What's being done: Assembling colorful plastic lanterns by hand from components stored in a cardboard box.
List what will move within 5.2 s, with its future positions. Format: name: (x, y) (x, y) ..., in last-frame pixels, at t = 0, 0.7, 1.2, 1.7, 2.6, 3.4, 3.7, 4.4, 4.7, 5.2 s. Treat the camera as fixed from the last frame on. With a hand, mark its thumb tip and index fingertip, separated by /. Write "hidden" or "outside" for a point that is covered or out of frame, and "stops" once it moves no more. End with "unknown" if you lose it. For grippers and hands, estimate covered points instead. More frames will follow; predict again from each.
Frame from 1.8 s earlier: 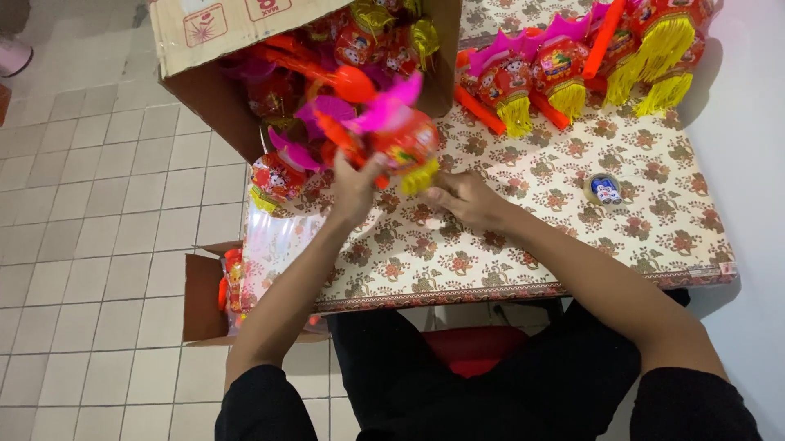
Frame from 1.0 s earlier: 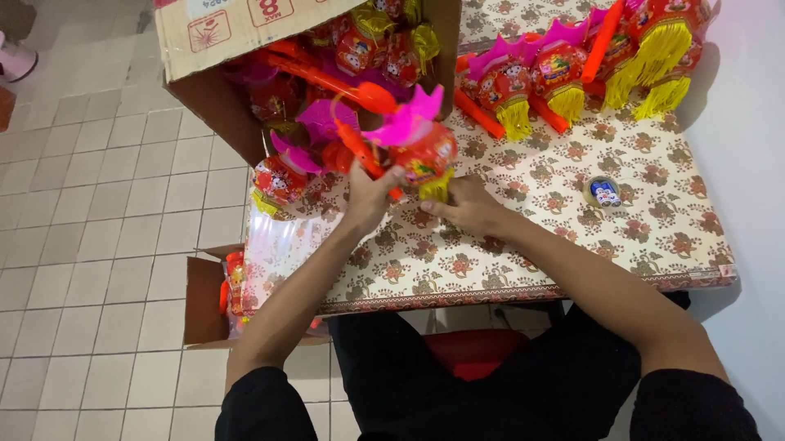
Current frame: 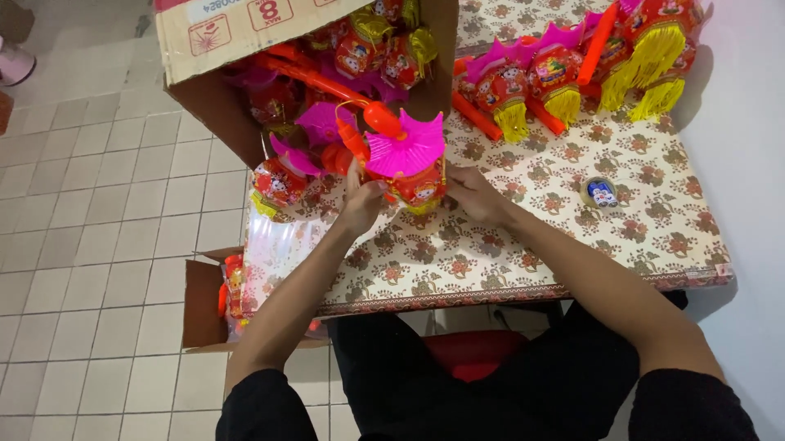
red lantern with pink roof, yellow tassel and handle: (410, 164) (395, 178) (408, 161) (401, 148) (446, 151) (433, 165) (432, 162) (437, 181) (442, 189) (445, 202)
left hand: (385, 185)/(382, 148) (373, 186)/(370, 136) (378, 177)/(381, 145) (377, 158)/(376, 135) (394, 162)/(398, 146) (414, 180)/(404, 156) (411, 179)/(404, 134) (417, 199)/(421, 151) (423, 205)/(429, 161) (419, 209)/(437, 173)
right hand: (439, 181)/(430, 189) (435, 178)/(438, 183) (436, 186)/(424, 167) (441, 172)/(434, 150) (463, 180)/(456, 130) (467, 154)/(456, 146) (445, 163)/(451, 178) (460, 165)/(466, 176) (446, 184)/(453, 169) (449, 192)/(459, 187)

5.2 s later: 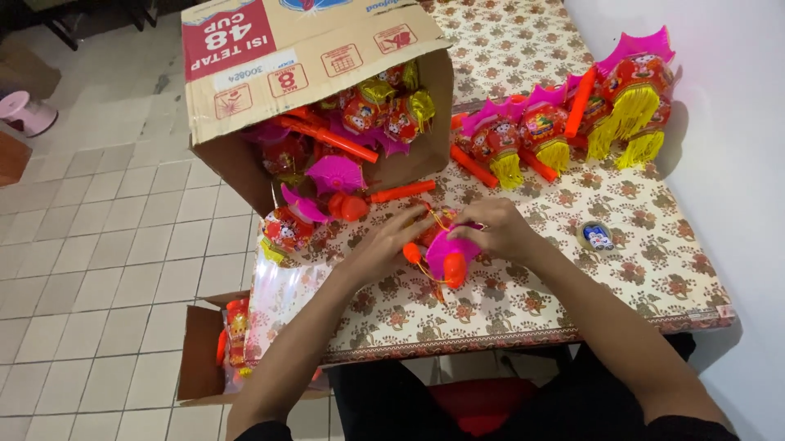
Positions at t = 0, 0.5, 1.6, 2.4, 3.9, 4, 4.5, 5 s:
red lantern with pink roof, yellow tassel and handle: (446, 246) (450, 246) (432, 209) (435, 212) (440, 221) (440, 223) stops
left hand: (421, 253)/(438, 219) (429, 258)/(437, 223) (424, 227)/(407, 192) (431, 227)/(411, 196) (420, 221)/(424, 212) (419, 219)/(426, 216) (415, 216)/(417, 237) (421, 224)/(415, 243)
right hand: (450, 237)/(459, 232) (448, 240)/(457, 230) (434, 233)/(445, 218) (451, 231)/(441, 226) (468, 202)/(473, 194) (465, 202)/(466, 191) (473, 208)/(482, 195) (465, 201)/(463, 199)

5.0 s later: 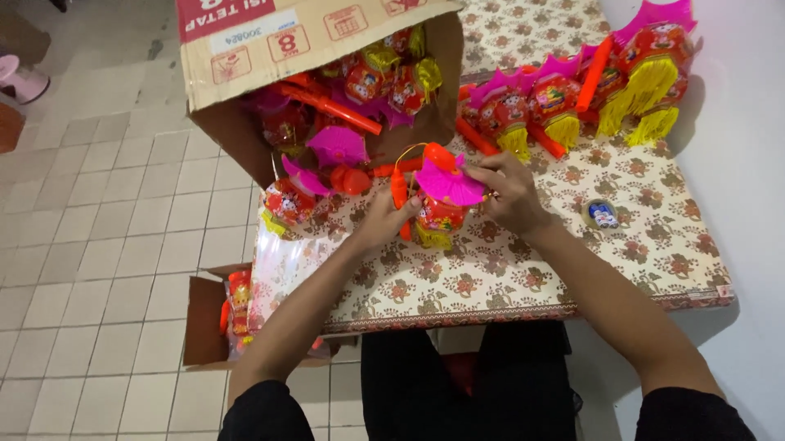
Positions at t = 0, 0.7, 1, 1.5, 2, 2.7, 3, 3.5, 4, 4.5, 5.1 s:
red lantern with pink roof, yellow tassel and handle: (443, 202) (439, 204) (439, 213) (448, 201) (432, 173) (415, 162) (436, 172) (432, 171) (428, 173) (417, 161) (430, 169)
left hand: (425, 198)/(418, 216) (414, 199)/(416, 211) (407, 195)/(415, 217) (417, 205)/(424, 180) (421, 204)/(409, 166) (416, 192)/(389, 153) (431, 206)/(403, 164) (424, 198)/(397, 163) (423, 206)/(396, 160) (416, 195)/(389, 156) (420, 202)/(400, 167)
right hand: (470, 175)/(468, 173) (466, 191)/(472, 179) (454, 195)/(457, 183) (463, 174)/(472, 171) (454, 196)/(454, 156) (447, 198)/(451, 192) (449, 199)/(450, 197) (454, 200)/(455, 201) (470, 182)/(468, 173) (442, 201)/(440, 220) (436, 217)/(435, 231)

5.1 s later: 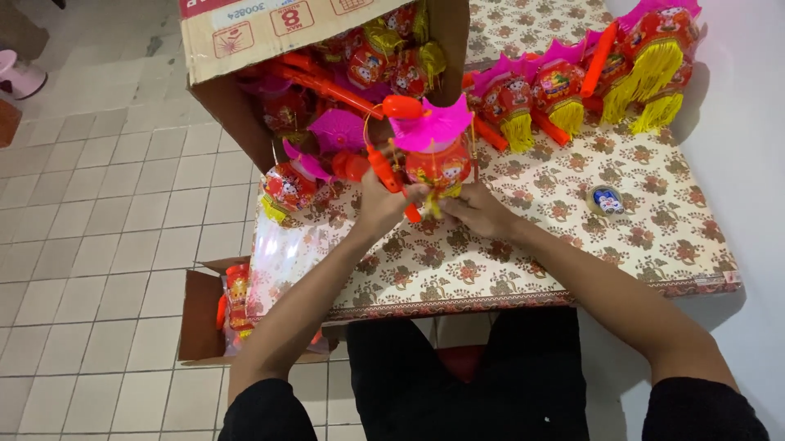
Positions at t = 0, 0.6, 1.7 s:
red lantern with pink roof, yellow tassel and handle: (435, 152) (442, 164) (501, 107)
left hand: (425, 184)/(404, 150) (433, 188)/(423, 151) (489, 135)/(474, 110)
right hand: (441, 201)/(440, 216) (445, 206)/(441, 207) (481, 149)/(528, 97)

